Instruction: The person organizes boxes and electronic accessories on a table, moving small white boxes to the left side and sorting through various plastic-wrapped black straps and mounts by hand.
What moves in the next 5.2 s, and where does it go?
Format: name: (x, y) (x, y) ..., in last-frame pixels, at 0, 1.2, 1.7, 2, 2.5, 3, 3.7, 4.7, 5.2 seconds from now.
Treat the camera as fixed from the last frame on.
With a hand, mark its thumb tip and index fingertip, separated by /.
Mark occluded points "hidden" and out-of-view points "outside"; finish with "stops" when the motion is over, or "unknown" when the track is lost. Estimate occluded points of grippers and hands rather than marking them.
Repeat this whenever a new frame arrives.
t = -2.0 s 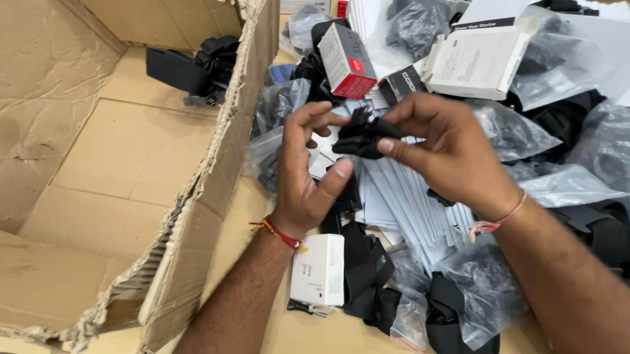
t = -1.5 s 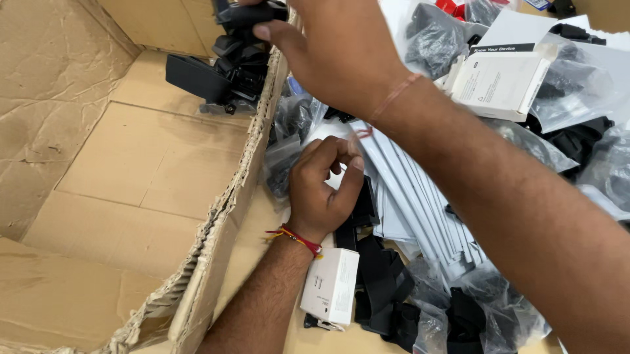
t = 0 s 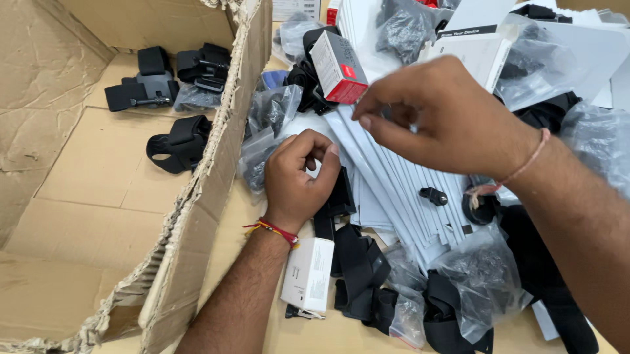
black phone clamp: (342, 194) (352, 145) (346, 151) (359, 138) (362, 133) (216, 14) (156, 53) stops
black phone clamp: (324, 224) (324, 224) (324, 224) (324, 224) (324, 224) (324, 224) (324, 224) (319, 224) (336, 149)
left hand: (334, 147)/(329, 153) (340, 151)/(315, 111) (332, 142)/(317, 119) (344, 148)/(336, 117) (354, 157)/(334, 127) (337, 149)/(319, 126) (274, 141)/(290, 137) (290, 140)/(305, 141) (315, 144)/(312, 126)
right hand: (366, 128)/(361, 116) (376, 169)/(364, 154) (373, 172)/(362, 140) (398, 135)/(373, 125) (381, 142)/(375, 109) (257, 44)/outside (334, 191)/(327, 182) (324, 219)/(318, 206) (351, 133)/(359, 121)

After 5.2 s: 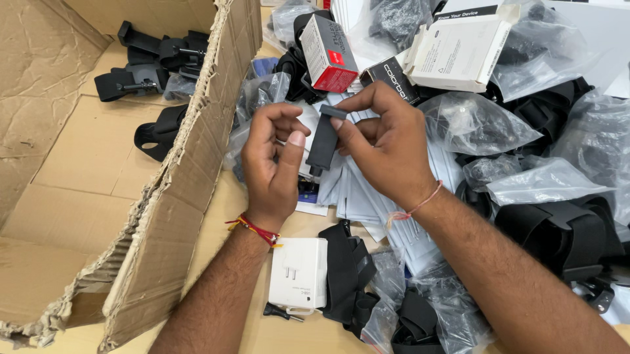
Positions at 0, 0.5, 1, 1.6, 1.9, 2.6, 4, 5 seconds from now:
black phone clamp: (325, 140) (330, 106) (311, 112) (309, 113) (314, 101) (169, 103) stops
small white charger box: (298, 272) (298, 272) (298, 272) (298, 272) (298, 272) (298, 272) (322, 181) (328, 135)
left hand: (301, 134)/(298, 116) (318, 131)/(300, 98) (292, 124)/(283, 93) (289, 124)/(276, 88) (297, 125)/(270, 84) (306, 133)/(290, 99) (278, 126)/(294, 117) (304, 142)/(312, 120)
right hand: (339, 123)/(348, 111) (344, 117)/(352, 78) (328, 133)/(337, 102) (324, 134)/(335, 99) (329, 121)/(332, 86) (230, 72)/(219, 35) (349, 173)/(316, 167) (343, 133)/(330, 121)

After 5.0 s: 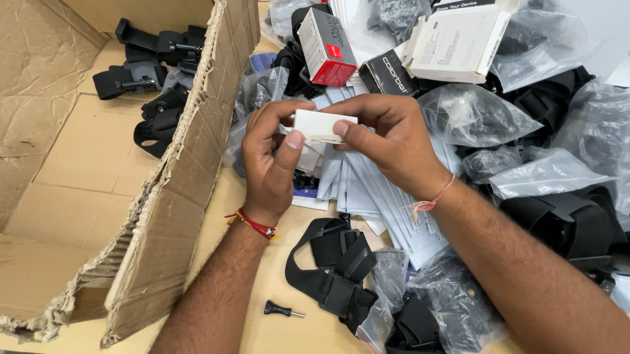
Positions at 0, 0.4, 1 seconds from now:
right hand: (339, 125)/(326, 114) (334, 130)/(329, 113) (348, 118)/(338, 85)

